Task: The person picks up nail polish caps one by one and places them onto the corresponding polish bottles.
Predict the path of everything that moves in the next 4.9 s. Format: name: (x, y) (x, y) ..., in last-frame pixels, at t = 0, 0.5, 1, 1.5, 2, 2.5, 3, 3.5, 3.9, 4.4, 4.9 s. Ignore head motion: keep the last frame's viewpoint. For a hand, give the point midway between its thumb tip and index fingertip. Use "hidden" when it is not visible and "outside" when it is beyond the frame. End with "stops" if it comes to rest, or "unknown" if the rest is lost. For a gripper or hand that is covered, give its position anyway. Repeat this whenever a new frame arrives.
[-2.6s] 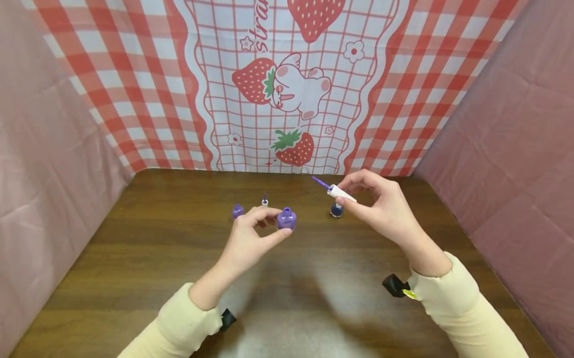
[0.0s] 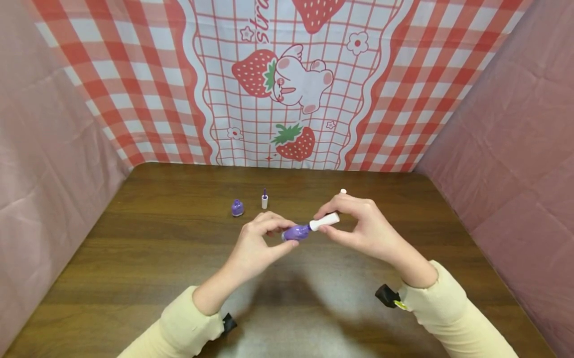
white cap with purple brush: (325, 221) (319, 220) (316, 219) (315, 217) (312, 210) (312, 209) (300, 210) (303, 215) stops
right hand: (324, 223) (318, 223) (316, 222) (317, 222) (313, 215) (311, 215) (309, 201) (307, 205) (307, 211) stops

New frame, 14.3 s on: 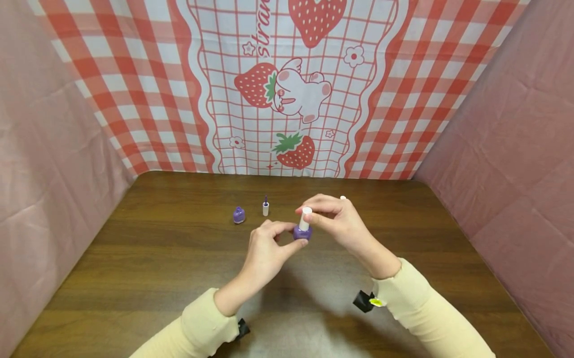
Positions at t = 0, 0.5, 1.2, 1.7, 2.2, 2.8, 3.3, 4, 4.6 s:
purple nail polish bottle: (303, 234) (307, 235) (337, 223) (352, 224) (359, 224) stops
white cap with purple brush: (305, 219) (310, 218) (343, 209) (359, 211) (366, 212) (364, 213) stops
left hand: (309, 234) (306, 230) (258, 204) (239, 206) (240, 208) (246, 215) stops
right hand: (305, 215) (310, 214) (344, 204) (360, 205) (369, 205) (367, 207) (363, 209) (363, 202) (323, 193)

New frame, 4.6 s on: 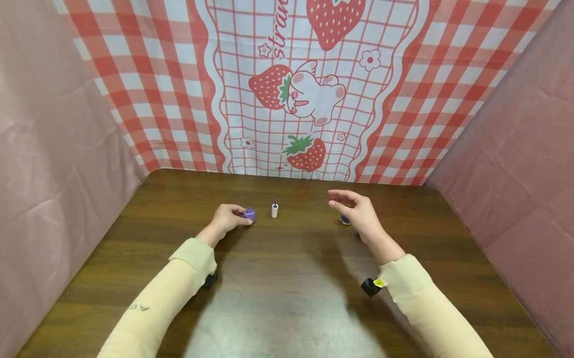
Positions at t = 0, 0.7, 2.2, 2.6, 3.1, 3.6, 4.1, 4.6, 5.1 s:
purple nail polish bottle: (249, 215) (250, 214) (251, 216) (252, 213) (251, 205) (259, 197) (270, 195) (285, 203) (294, 219)
white cap with purple brush: (274, 210) (274, 210) (275, 211) (283, 207) (305, 193) (329, 178) (348, 161) (361, 161) (352, 184)
left hand: (255, 216) (256, 217) (256, 217) (257, 216) (258, 208) (265, 200) (277, 197) (290, 207) (299, 223)
right hand: (334, 197) (299, 201) (279, 211) (288, 207) (310, 192) (332, 177) (351, 164) (361, 164) (359, 187)

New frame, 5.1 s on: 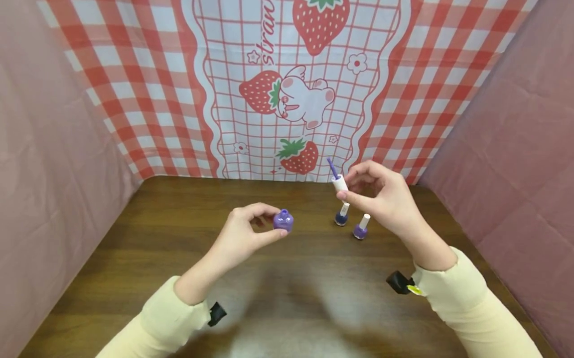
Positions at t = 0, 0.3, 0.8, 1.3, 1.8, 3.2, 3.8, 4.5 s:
purple nail polish bottle: (283, 221) (288, 231) (292, 237) (291, 238) (290, 237) (296, 239) (298, 241) (303, 241)
white cap with purple brush: (340, 185) (337, 198) (341, 210) (338, 217) (335, 220) (326, 228) (321, 230) (318, 225)
left hand: (290, 224) (295, 233) (299, 239) (299, 239) (299, 238) (306, 240) (307, 241) (312, 241)
right hand: (347, 187) (343, 200) (344, 210) (340, 218) (337, 223) (326, 230) (320, 231) (318, 227)

